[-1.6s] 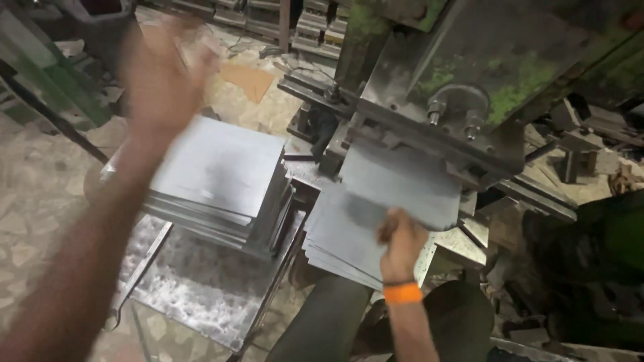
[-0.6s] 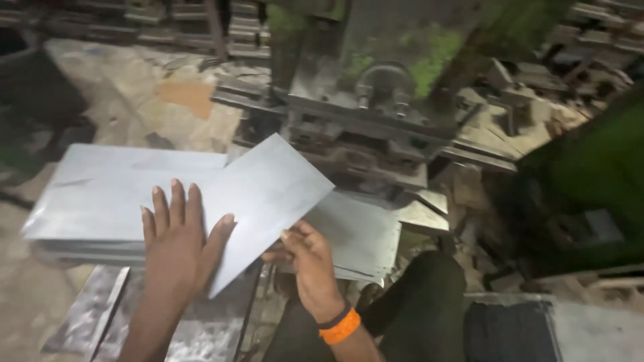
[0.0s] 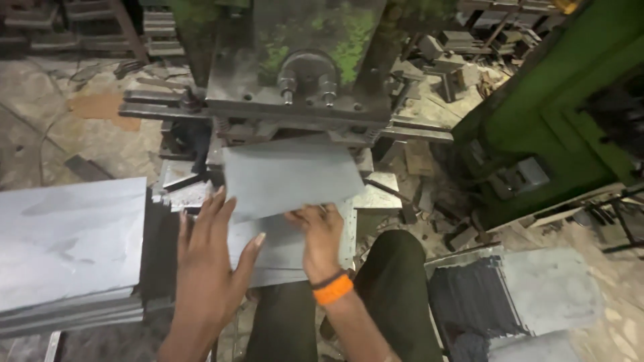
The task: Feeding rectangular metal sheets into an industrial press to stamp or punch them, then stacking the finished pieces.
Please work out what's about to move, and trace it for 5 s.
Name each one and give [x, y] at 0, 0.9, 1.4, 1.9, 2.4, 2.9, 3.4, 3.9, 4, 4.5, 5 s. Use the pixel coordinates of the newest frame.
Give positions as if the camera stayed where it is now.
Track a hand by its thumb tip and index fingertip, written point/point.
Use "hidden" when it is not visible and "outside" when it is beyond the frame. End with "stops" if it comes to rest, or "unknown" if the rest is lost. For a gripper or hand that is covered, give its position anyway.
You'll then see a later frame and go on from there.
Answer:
gray metal sheet: [290, 179] [279, 170] [269, 145] [281, 147] [275, 146] [276, 147] [281, 144] [292, 147] [291, 169] [266, 244] [266, 244]
gray metal sheet: [62, 241] [62, 241] [62, 241] [62, 241] [62, 241] [62, 241] [62, 241] [62, 241] [62, 241] outside [23, 290]
left hand: [258, 242]/[229, 204] [238, 268]/[220, 240] [258, 274]/[246, 241] [257, 284]/[245, 257] [272, 284]/[263, 253] [239, 250]/[266, 234] [247, 269]/[228, 242] [266, 279]/[248, 246] [246, 282]/[228, 244] [58, 238]/outside [87, 279]/[8, 275]
right hand: [309, 207]/[313, 205] [280, 185]/[290, 190] [279, 151]/[274, 150] [286, 149]/[284, 153] [284, 154]/[278, 167] [284, 154]/[278, 164] [287, 150]/[282, 159] [297, 159]/[294, 161] [295, 192]/[292, 198] [227, 272]/[224, 291] [172, 278]/[172, 269]

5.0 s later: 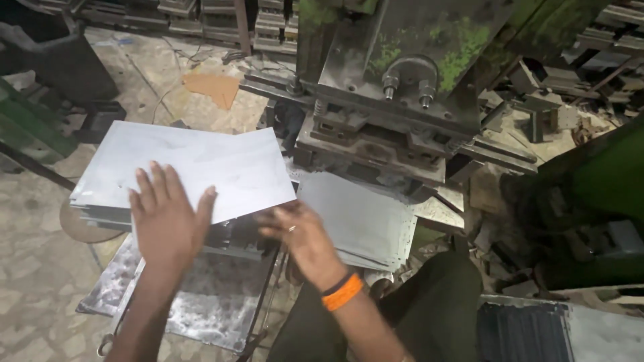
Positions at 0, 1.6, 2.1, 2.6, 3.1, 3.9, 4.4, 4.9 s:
gray metal sheet: [199, 176] [366, 146] [365, 138] [378, 125] [378, 132] [371, 136] [350, 201] [356, 211]
gray metal sheet: [106, 171] [106, 171] [106, 171] [106, 171] [106, 171] [106, 171] [106, 171] [159, 162]
right hand: [276, 213]/[275, 207] [373, 152]/[365, 158] [372, 145]/[369, 146] [383, 139]/[372, 141] [383, 143]/[374, 150] [379, 146]/[377, 143] [347, 237]/[340, 242] [285, 204]/[278, 214]

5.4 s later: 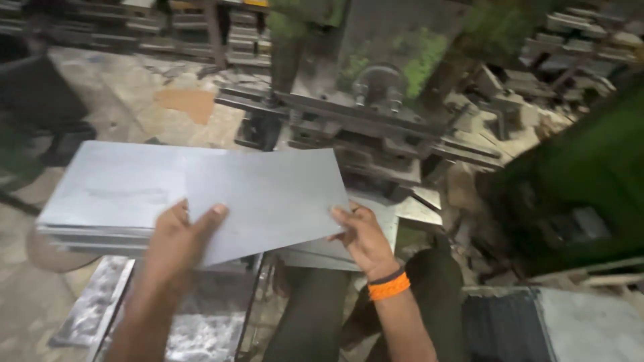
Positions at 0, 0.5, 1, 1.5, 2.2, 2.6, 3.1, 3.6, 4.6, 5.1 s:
gray metal sheet: [267, 203] [355, 171] [353, 143] [349, 137] [354, 136] [347, 136] [343, 138] [344, 199] [324, 225] [324, 225]
gray metal sheet: [126, 186] [126, 186] [126, 186] [126, 186] [126, 186] [126, 186] [126, 186] [126, 186] [149, 192] [159, 193]
left hand: [217, 210]/[213, 203] [299, 165]/[304, 168] [285, 188]/[305, 189] [299, 217]/[309, 214] [308, 220]/[318, 216] [317, 205]/[317, 205] [315, 203]/[317, 202] [304, 204]/[306, 193] [94, 153]/[41, 130] [191, 161]/[145, 137]
right hand: [338, 210]/[334, 205] [363, 197]/[378, 201] [355, 147]/[350, 154] [355, 145]/[349, 144] [357, 148]/[348, 154] [348, 148]/[341, 155] [351, 143]/[352, 144] [350, 233]/[341, 247] [218, 219]/[225, 231] [251, 202]/[249, 211]

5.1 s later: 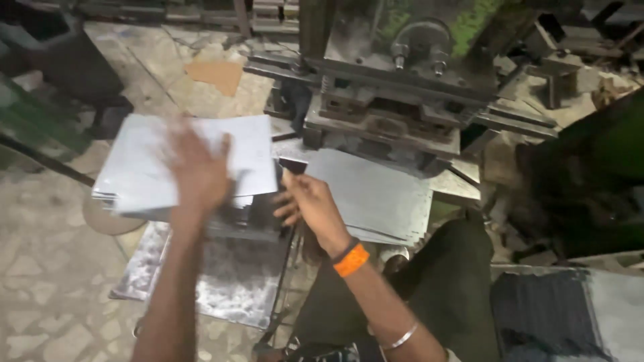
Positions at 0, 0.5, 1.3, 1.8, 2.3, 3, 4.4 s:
gray metal sheet: [193, 163] [204, 160] [191, 162] [188, 161] [249, 175] [363, 158] [387, 118]
left hand: [223, 130]/[180, 106] [181, 164]/[132, 150] [163, 149]/[133, 133] [161, 147]/[132, 133] [231, 170]/[189, 148] [177, 180]/[152, 147] [378, 268]/[386, 239]
right hand: [283, 173]/[279, 182] [280, 177]/[277, 188] [253, 192]/[274, 167] [242, 191]/[261, 163] [298, 215]/[298, 214] [382, 194]/[388, 195] [399, 126]/[394, 125]

